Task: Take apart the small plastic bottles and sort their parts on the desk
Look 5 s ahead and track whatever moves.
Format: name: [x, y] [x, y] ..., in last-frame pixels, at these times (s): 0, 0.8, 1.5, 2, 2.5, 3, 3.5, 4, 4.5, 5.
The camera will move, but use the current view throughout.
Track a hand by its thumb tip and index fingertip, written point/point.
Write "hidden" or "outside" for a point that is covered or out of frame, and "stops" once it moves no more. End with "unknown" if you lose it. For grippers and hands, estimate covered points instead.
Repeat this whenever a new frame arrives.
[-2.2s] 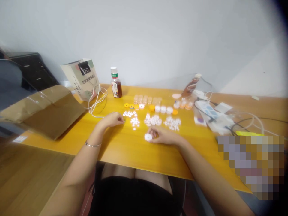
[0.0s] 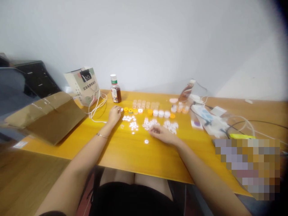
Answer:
small white plastic plug: [147, 142] hidden hidden hidden [134, 119] hidden hidden hidden hidden hidden
small clear plastic bottle: [174, 109] [174, 109] [172, 107] [159, 117] [149, 129] [148, 130] [147, 134] [149, 134] [148, 134] [148, 132]
left hand: [120, 110]/[122, 109] [151, 147]/[150, 144] [145, 135]/[147, 137] [119, 116]/[120, 117] [135, 121]/[134, 121] [148, 136]/[143, 135] [146, 139]/[143, 139] [145, 140]/[145, 138] [148, 141]/[143, 137] [148, 141]/[143, 138]
right hand: [149, 132]/[150, 134] [179, 116]/[178, 111] [173, 106]/[173, 106] [160, 115]/[161, 112] [147, 131]/[148, 125] [145, 132]/[151, 129] [144, 133]/[153, 138] [147, 136]/[147, 134] [146, 138]/[145, 131] [146, 135]/[148, 129]

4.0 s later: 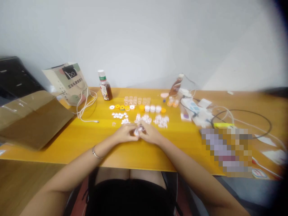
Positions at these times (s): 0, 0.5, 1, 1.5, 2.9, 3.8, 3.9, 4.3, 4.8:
small clear plastic bottle: [139, 130] [138, 130] [138, 128] [138, 128] [138, 130] [139, 101] [138, 101] [145, 101] [145, 101]
white bottle cap: [137, 133] [136, 133] [137, 134] [137, 133] [137, 134] [138, 134] [138, 134] [138, 133] [136, 126]
white plastic bottle insert: hidden hidden hidden hidden hidden [138, 132] [139, 132] [138, 131] [137, 123]
left hand: [137, 136]/[138, 134] [140, 137]/[135, 133] [140, 137]/[136, 134] [140, 137]/[136, 133] [140, 138]/[137, 133] [140, 139]/[137, 133] [140, 139]/[137, 133] [141, 138]/[137, 133] [139, 128]/[142, 124]
right hand: [138, 131]/[139, 130] [138, 134]/[136, 127] [138, 131]/[139, 125] [140, 131]/[139, 126] [138, 132]/[139, 130] [140, 102]/[141, 100] [140, 102]/[141, 100] [140, 104]/[142, 107] [136, 123]/[137, 125]

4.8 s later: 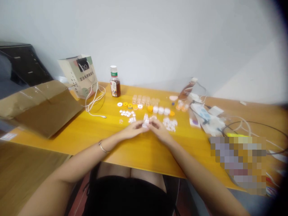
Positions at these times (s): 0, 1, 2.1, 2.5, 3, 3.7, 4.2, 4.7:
white bottle cap: [145, 126] [151, 140] [146, 136] stops
white plastic bottle insert: [146, 124] [154, 120] [147, 124] stops
left hand: [148, 129]/[151, 125] [156, 148]/[154, 140] [148, 127]/[148, 124] [146, 128]/[148, 123] [145, 127]/[148, 123] [147, 129]/[149, 125] [147, 130]/[150, 124] [146, 128]/[148, 123]
right hand: [146, 123]/[146, 125] [156, 116]/[155, 120] [149, 123]/[149, 128] [149, 122]/[148, 124] [148, 124]/[146, 125] [150, 126]/[146, 127] [150, 124]/[149, 126] [160, 114]/[159, 118]

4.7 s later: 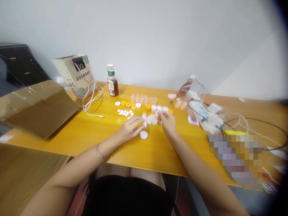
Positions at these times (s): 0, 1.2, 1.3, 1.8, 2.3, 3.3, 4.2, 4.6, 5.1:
white plastic bottle insert: [145, 124] [146, 123] [145, 123] [146, 124] [145, 123] [146, 123] [145, 123] [147, 121] [151, 117]
left hand: [144, 127]/[146, 121] [145, 126]/[148, 119] [144, 127]/[147, 119] [144, 124]/[146, 125] [145, 124]/[143, 129] [144, 123]/[143, 128] [143, 123]/[141, 129] [139, 118]/[138, 124] [140, 120]/[140, 125]
right hand: [158, 112]/[157, 117] [149, 122]/[147, 124] [146, 126]/[145, 123] [145, 128]/[146, 124] [146, 124]/[148, 125] [148, 120]/[147, 123] [146, 121]/[150, 123] [148, 121]/[150, 122] [151, 116]/[149, 117]

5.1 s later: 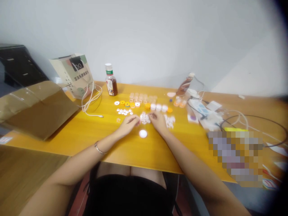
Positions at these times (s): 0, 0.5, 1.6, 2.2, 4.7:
orange bottle cap: [170, 110] [170, 110] [170, 110] [170, 110] [143, 135]
left hand: [139, 119]/[139, 124] [140, 121]/[139, 127] [144, 126]/[143, 130] [145, 126]/[143, 130] [142, 138]/[143, 133]
right hand: [150, 115]/[148, 116] [143, 121]/[142, 117] [167, 117]/[166, 118] [161, 121]/[162, 122] unknown

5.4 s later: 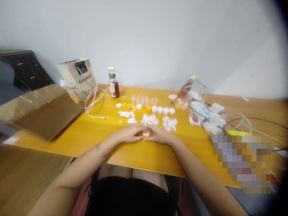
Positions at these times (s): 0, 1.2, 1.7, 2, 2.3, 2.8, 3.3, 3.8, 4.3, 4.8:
left hand: [144, 137]/[146, 136] [145, 135]/[142, 134] [142, 135]/[140, 135] [138, 127]/[139, 128] [128, 120]/[129, 121] [132, 128]/[130, 124] [131, 123]/[128, 122] [147, 135]/[149, 136] [147, 134]/[147, 134] [146, 133]/[146, 134]

